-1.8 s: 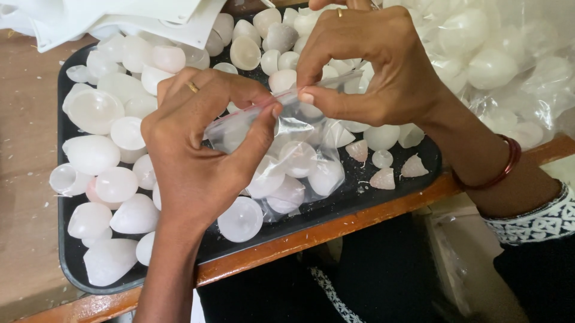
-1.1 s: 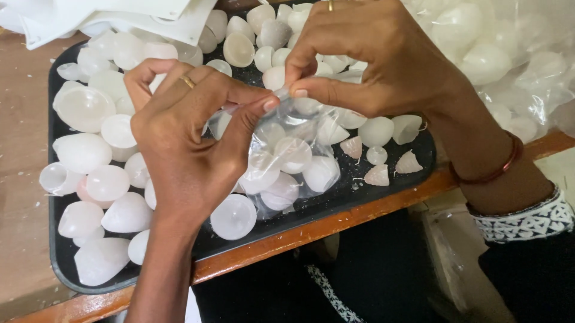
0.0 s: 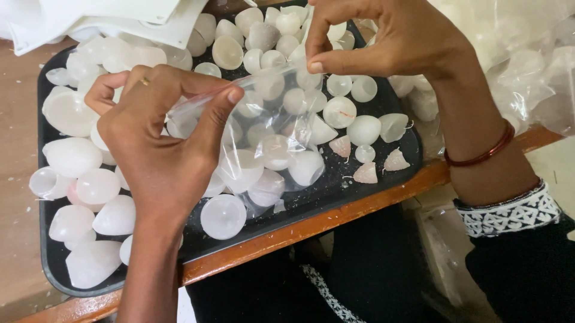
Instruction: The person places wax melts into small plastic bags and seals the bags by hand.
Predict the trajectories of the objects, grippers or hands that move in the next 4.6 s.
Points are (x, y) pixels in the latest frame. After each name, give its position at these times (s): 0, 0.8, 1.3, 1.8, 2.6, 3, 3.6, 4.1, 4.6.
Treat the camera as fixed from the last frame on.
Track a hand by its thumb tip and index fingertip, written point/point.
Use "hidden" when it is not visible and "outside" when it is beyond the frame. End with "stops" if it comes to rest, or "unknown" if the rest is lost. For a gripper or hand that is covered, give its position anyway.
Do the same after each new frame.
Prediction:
clear zip bag filled with wax melts: (262, 139) (275, 143) (274, 144) (266, 161) (274, 158) (276, 153) (280, 157) stops
left hand: (234, 93)/(227, 99) (234, 111)/(235, 100) (235, 112)/(240, 108) (251, 140)/(231, 124) (259, 121)/(251, 111) (247, 115)/(250, 114) (257, 109)/(249, 105) (255, 106)/(249, 106) (251, 115)/(242, 109)
right hand: (317, 76)/(327, 68) (306, 82)/(305, 72) (310, 78)/(313, 72) (301, 107)/(303, 98) (297, 108)/(297, 98) (289, 105)/(289, 94) (287, 102)/(292, 97) (285, 101)/(292, 95) (292, 94)/(292, 88)

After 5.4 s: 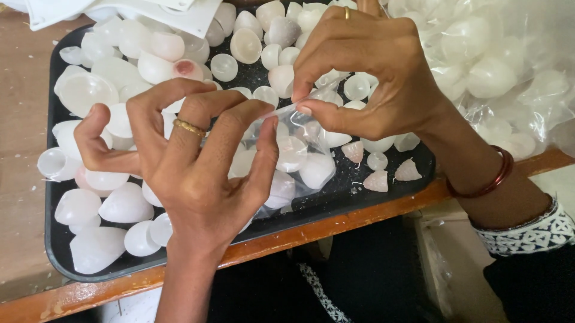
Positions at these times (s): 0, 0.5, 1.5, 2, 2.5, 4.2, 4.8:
clear zip bag filled with wax melts: (292, 160) (294, 160) (293, 160) (290, 148) (301, 157) hidden (476, 39)
left hand: (266, 114)/(261, 109) (269, 114)/(265, 111) (275, 107)/(269, 107) (261, 113)/(254, 116) (285, 123)/(274, 135) (207, 99)/(196, 83) (481, 140)/(487, 57)
right hand: (301, 106)/(310, 99) (299, 106)/(308, 102) (302, 101)/(307, 97) (298, 119)/(299, 93) (304, 119)/(314, 109) unknown

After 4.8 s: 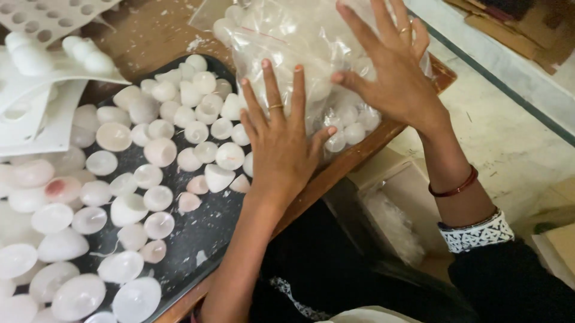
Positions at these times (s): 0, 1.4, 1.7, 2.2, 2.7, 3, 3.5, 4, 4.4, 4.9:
clear zip bag filled with wax melts: (283, 58) (278, 75) stops
clear zip bag with red seal line: hidden hidden hidden (475, 183) (268, 232) (214, 249) (189, 227) (216, 243) (194, 286) (151, 266)
left hand: (337, 131)/(299, 68) (267, 188)/(243, 160) (263, 192)/(238, 168) (260, 197)/(244, 176) (153, 254)/(164, 209) (146, 285)/(144, 269) (181, 281)/(174, 282) (188, 303)/(156, 315) outside/(156, 320) outside/(122, 295)
right hand: (330, 85)/(341, 13) (396, 214)/(389, 198) (387, 229)/(384, 219) (473, 170)/(462, 173) (295, 215)/(265, 214) (255, 211)/(241, 215) (219, 237)/(221, 216) (254, 219)/(250, 214) (233, 281)/(221, 254) (221, 249)/(184, 249)

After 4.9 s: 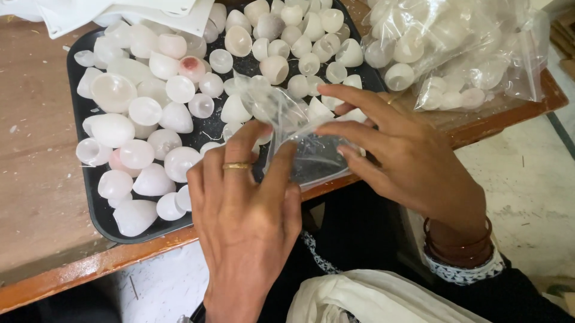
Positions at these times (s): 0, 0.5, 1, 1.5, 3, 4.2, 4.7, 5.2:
clear zip bag with red seal line: (296, 135) (292, 120) (303, 134) (258, 120) (216, 127) (69, 131) hidden hidden
large white wax melt cup: (224, 187) (224, 187) (224, 187) (224, 187) (335, 71) (53, 202) hidden hidden
left hand: (281, 182)/(287, 139) (284, 150)/(291, 138) (284, 178)/(290, 98) (197, 144)/(211, 89) (152, 157)/(150, 105) outside unknown
right hand: (341, 152)/(322, 134) (334, 137)/(314, 115) (340, 140)/(327, 128) (353, 111)/(333, 99) (334, 94)/(325, 58) (150, 202)/(116, 166) (215, 190)/(181, 172) (295, 104)/(273, 61)

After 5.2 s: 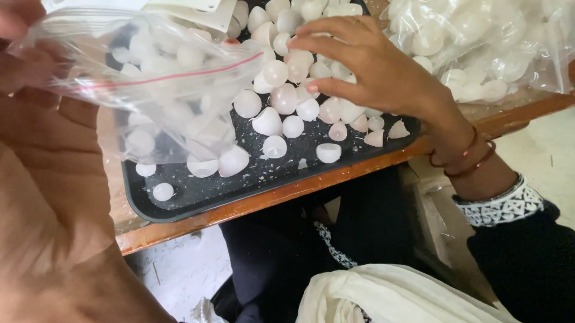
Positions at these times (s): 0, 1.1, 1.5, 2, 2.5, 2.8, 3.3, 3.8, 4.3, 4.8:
clear zip bag with red seal line: hidden (228, 146) (224, 157) (245, 157) (252, 148) (260, 137) (258, 154) (219, 156) (215, 163) (213, 165)
large white wax melt cup: hidden (248, 167) (237, 175) (253, 179) hidden hidden hidden hidden hidden hidden
pale pink wax melt cup: hidden hidden (317, 93) (307, 73) (265, 163) (279, 134) (291, 150) (234, 158) stops
right hand: (311, 99)/(290, 56) (317, 80)/(303, 74) (305, 102)/(291, 82) (322, 96)/(309, 55) (285, 192)/(270, 138) (308, 121)/(303, 109) (414, 47)/(411, 38) (339, 54)/(330, 38) (313, 38)/(299, 33) (335, 37)/(321, 30)

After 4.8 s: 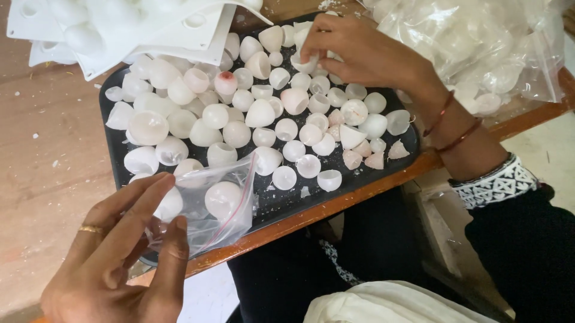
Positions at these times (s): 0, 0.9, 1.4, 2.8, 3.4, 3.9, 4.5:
clear zip bag with red seal line: (207, 206) (196, 224) (195, 237) (209, 225) (229, 219) (219, 222) (214, 230)
pale pink wax melt cup: (225, 199) (226, 206) (225, 213) (227, 206) (230, 192) hidden hidden
off-white wax melt cup: hidden hidden hidden (236, 86) (243, 217) (222, 214) (214, 219)
left hand: (180, 226)/(166, 187) (164, 241)/(148, 207) (157, 254)/(140, 223) (184, 240)/(171, 209) (219, 227)/(204, 187) (190, 247)/(192, 221) (198, 262)/(179, 213)
right hand: (320, 64)/(306, 59) (285, 100)/(276, 95) (290, 127)/(266, 122) (247, 89)/(248, 81) (280, 207)/(266, 192) (252, 74)/(242, 68) (242, 108)/(244, 94)

